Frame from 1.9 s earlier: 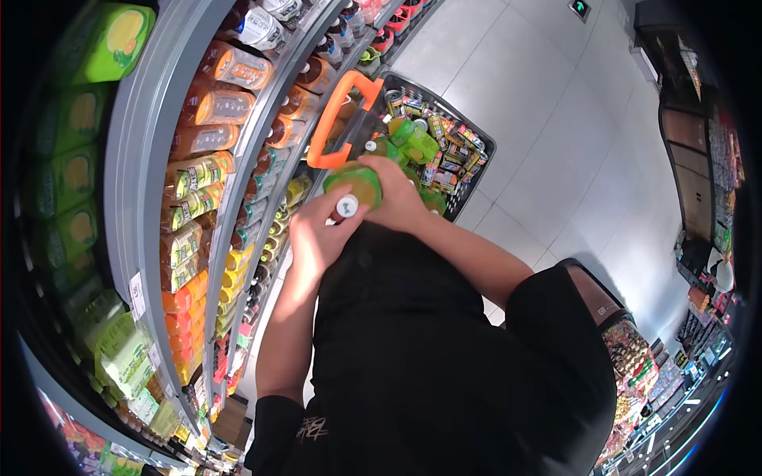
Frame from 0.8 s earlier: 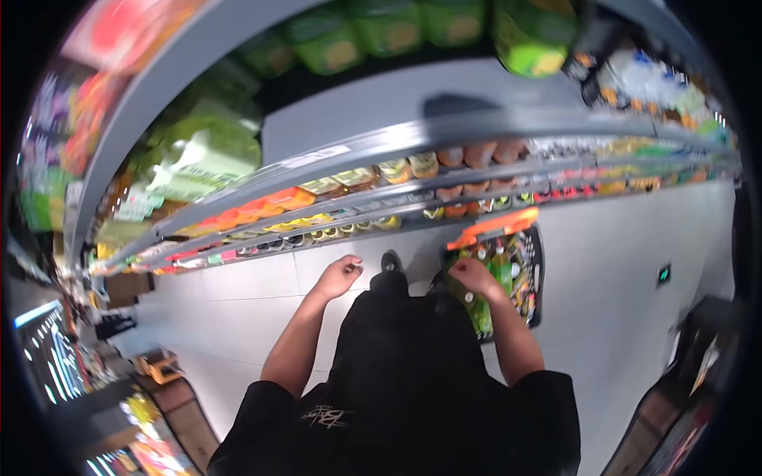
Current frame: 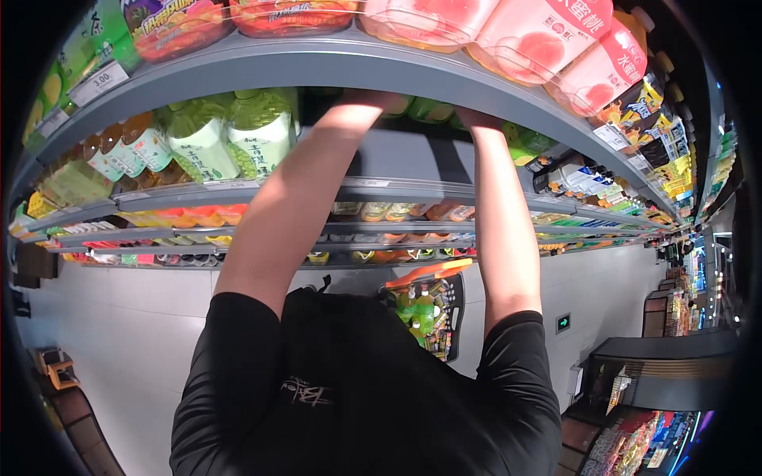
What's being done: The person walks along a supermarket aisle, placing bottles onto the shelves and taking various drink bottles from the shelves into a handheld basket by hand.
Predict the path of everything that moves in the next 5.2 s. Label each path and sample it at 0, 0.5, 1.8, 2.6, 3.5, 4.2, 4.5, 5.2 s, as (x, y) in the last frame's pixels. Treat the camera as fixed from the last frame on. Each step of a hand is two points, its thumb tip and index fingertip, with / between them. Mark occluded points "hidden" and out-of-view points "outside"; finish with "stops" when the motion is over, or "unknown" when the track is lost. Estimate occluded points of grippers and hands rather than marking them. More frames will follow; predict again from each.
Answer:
green-label tea bottle with white cap: (470, 114) (477, 121) (465, 328) (432, 349) (438, 335) stops
green-label tea bottle with white cap: (391, 104) (392, 110) (395, 280) (390, 299) (435, 311) (446, 295) (435, 297) (438, 300)
left hand: (417, 56)/(402, 30) (407, 54)/(408, 40) (452, 291)/(453, 274) (427, 312)/(426, 299) (466, 323)/(468, 312) (410, 304)/(411, 298) (415, 306)/(418, 299) (510, 216)/(512, 209)
right hand: (451, 64)/(461, 52) (458, 67)/(471, 53) (498, 327)/(502, 332) (447, 343)/(452, 346) (450, 319)/(474, 308) (449, 296)/(465, 294) (434, 305)/(452, 298) (563, 193)/(564, 191)

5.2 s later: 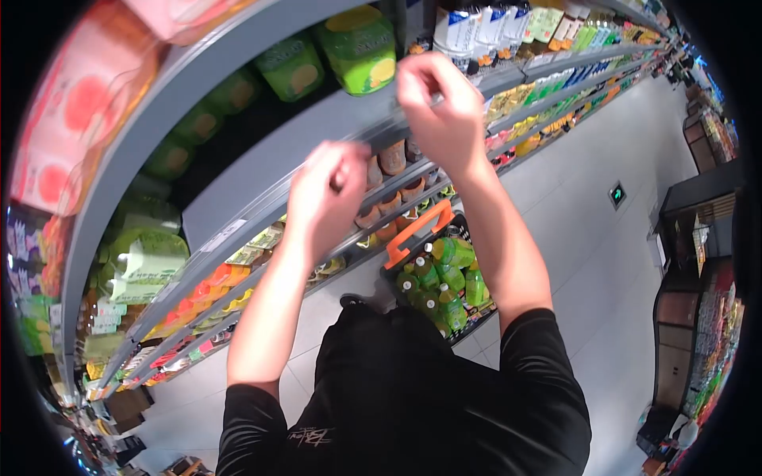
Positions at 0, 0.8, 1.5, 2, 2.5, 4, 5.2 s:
green-label tea bottle with white cap: (358, 50) (390, 117) (473, 283) (476, 293) (445, 275) hidden (447, 284)
pale green bottle with lime cap: (149, 252) (149, 252) hidden hidden hidden (144, 266) (429, 304)
pale green bottle with lime cap: (138, 283) (138, 283) hidden hidden hidden (135, 282) (268, 305)
left hand: (359, 166)/(360, 153) (378, 146)/(343, 91) (416, 280)/(416, 258) (345, 316)/(340, 311) (356, 310)/(352, 306) (98, 280)/(94, 282) (255, 317)/(242, 306)
right hand: (403, 79)/(409, 74) (373, 143)/(421, 103) (466, 302)/(488, 291) (462, 309)/(481, 299) (448, 285)/(456, 270) (103, 279)/(100, 247) (431, 304)/(447, 305)

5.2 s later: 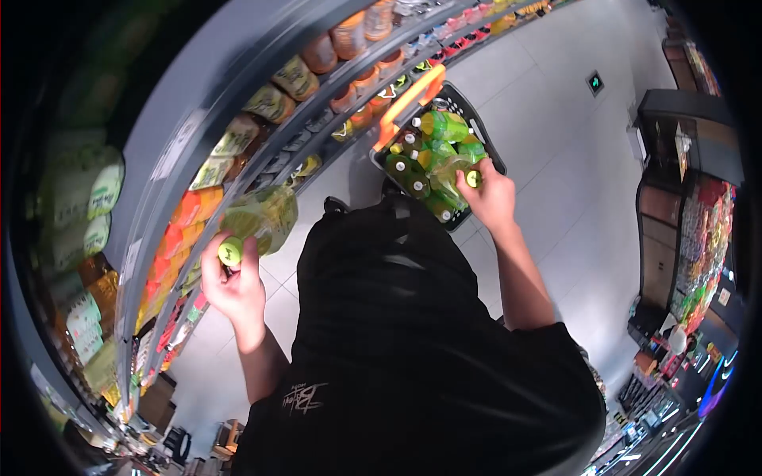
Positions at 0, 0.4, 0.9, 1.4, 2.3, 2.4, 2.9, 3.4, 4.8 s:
pale green bottle with lime cap: (452, 176) (425, 164) (407, 147) (405, 146) (405, 146) (405, 146) (405, 146) (405, 146) hidden
pale green bottle with lime cap: (260, 221) (316, 201) (336, 197) (406, 171) (439, 186) (439, 186) (436, 191) (435, 192) hidden
left hand: (249, 242)/(228, 234) (299, 215)/(281, 203) (335, 213)/(312, 196) (428, 172)/(415, 152) (302, 259)/(300, 260) (303, 269)/(303, 269) (307, 263)/(307, 263) (301, 263)/(300, 262) (86, 353)/(79, 349)
right hand: (459, 173)/(477, 174) (438, 156)/(452, 159) (431, 131)/(435, 132) (417, 197)/(431, 148) (439, 196)/(451, 175) (438, 199)/(450, 176) (429, 200)/(448, 181) (452, 213)/(449, 210) (104, 334)/(85, 311)

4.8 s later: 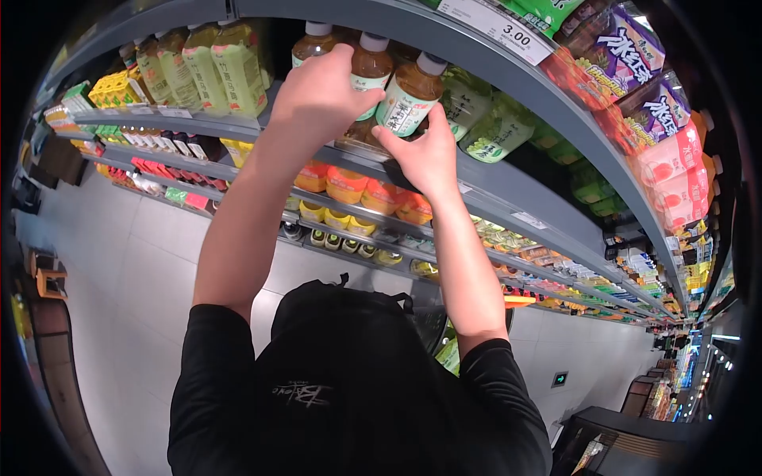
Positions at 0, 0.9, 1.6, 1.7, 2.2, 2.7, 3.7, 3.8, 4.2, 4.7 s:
amber jasmine tea bottle with mint label: (367, 86) (346, 203) (355, 204) (355, 205) (369, 218) (347, 231) (331, 227) (323, 223) (299, 224) (290, 219)
amber jasmine tea bottle with mint label: (407, 105) (397, 215) (409, 203) (409, 202) (417, 215) (393, 229) (391, 220) (410, 206) (399, 115) (362, 84)
left hand: (379, 99)/(347, 70) (325, 161)/(357, 160) (326, 179)/(373, 171) (327, 178)/(374, 173) (356, 190)/(391, 186) (335, 201)/(375, 191) (318, 209)/(351, 187) (306, 207)/(339, 184) (271, 213)/(311, 196) (265, 210)/(299, 194)
right hand: (380, 133)/(410, 111) (389, 239)/(392, 200) (405, 233)/(407, 184) (405, 230)/(409, 182) (418, 233)/(419, 197) (394, 241)/(397, 209) (381, 245)/(391, 200) (391, 240)/(415, 190) (374, 144)/(408, 97) (337, 117)/(377, 86)

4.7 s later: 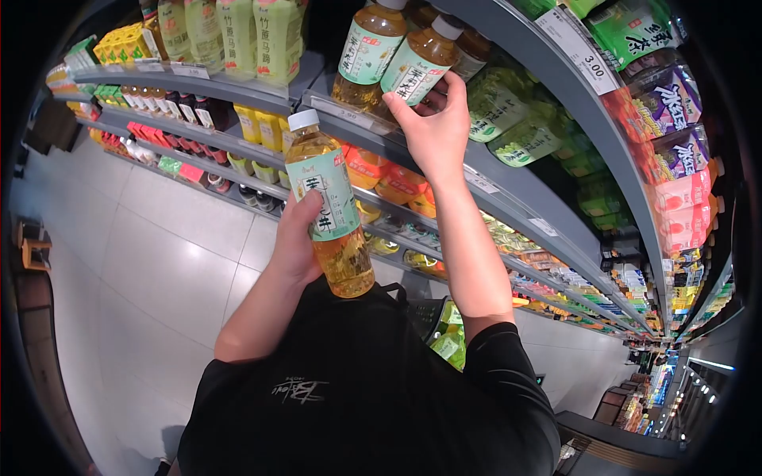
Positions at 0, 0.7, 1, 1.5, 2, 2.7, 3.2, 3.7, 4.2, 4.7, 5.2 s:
amber jasmine tea bottle with mint label: (326, 202) (338, 197) (332, 196) (327, 195) (329, 191) (355, 187) (491, 196) (459, 99) (449, 93) (450, 94) (436, 88)
left hand: (302, 189)/(336, 175) (316, 176)/(346, 166) (310, 178)/(343, 167) (306, 176)/(338, 164) (310, 170)/(340, 163) (329, 163)/(364, 159) (432, 171)/(406, 72) (399, 102)/(349, 33) (402, 102)/(350, 28) (398, 102)/(350, 29) (353, 123)/(334, 85)
right hand: (388, 99)/(432, 74) (389, 99)/(433, 72) (485, 50)/(497, 52) (477, 23)/(487, 13) (473, 23)/(491, 15) (458, 123)/(463, 119) (438, 195)/(490, 145) (426, 124)/(458, 100) (419, 124)/(457, 100) (421, 123)/(459, 99) (428, 231)/(439, 225)

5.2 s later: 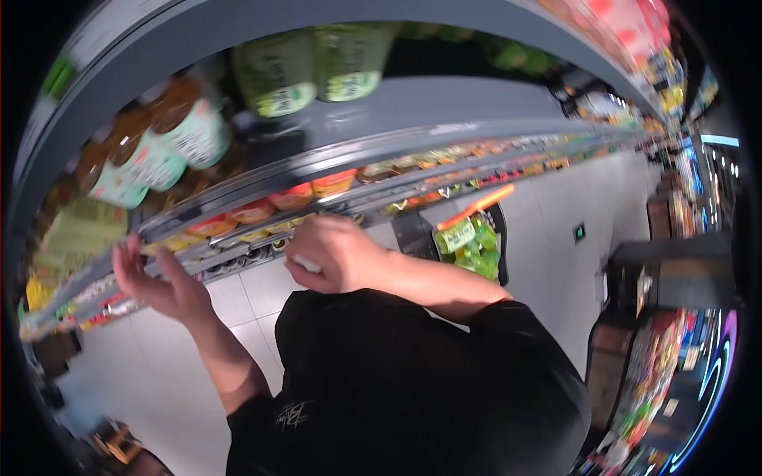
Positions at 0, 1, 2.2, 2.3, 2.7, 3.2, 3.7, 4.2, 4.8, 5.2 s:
black shopping basket with orange handle: (462, 248) (470, 258) (434, 286) (432, 283) (423, 278) (404, 265) (398, 264) (367, 282) (329, 300) (303, 318)
left hand: (160, 247)/(120, 246) (347, 390)/(348, 388) (305, 433)/(306, 429) (303, 432)/(304, 428) (261, 424)/(264, 421) (292, 438)/(294, 435) (236, 419)/(239, 416) (217, 412)/(221, 409) (241, 462)/(244, 459) (237, 464)/(240, 461)
right hand: (295, 265)/(297, 256) (486, 188)/(483, 191) (443, 238)/(443, 242) (439, 242)/(440, 246) (421, 256)/(426, 259) (409, 264)/(416, 268) (394, 274)/(402, 278) (350, 293)/(361, 298) (317, 309)/(326, 312) (289, 327)/(298, 328)

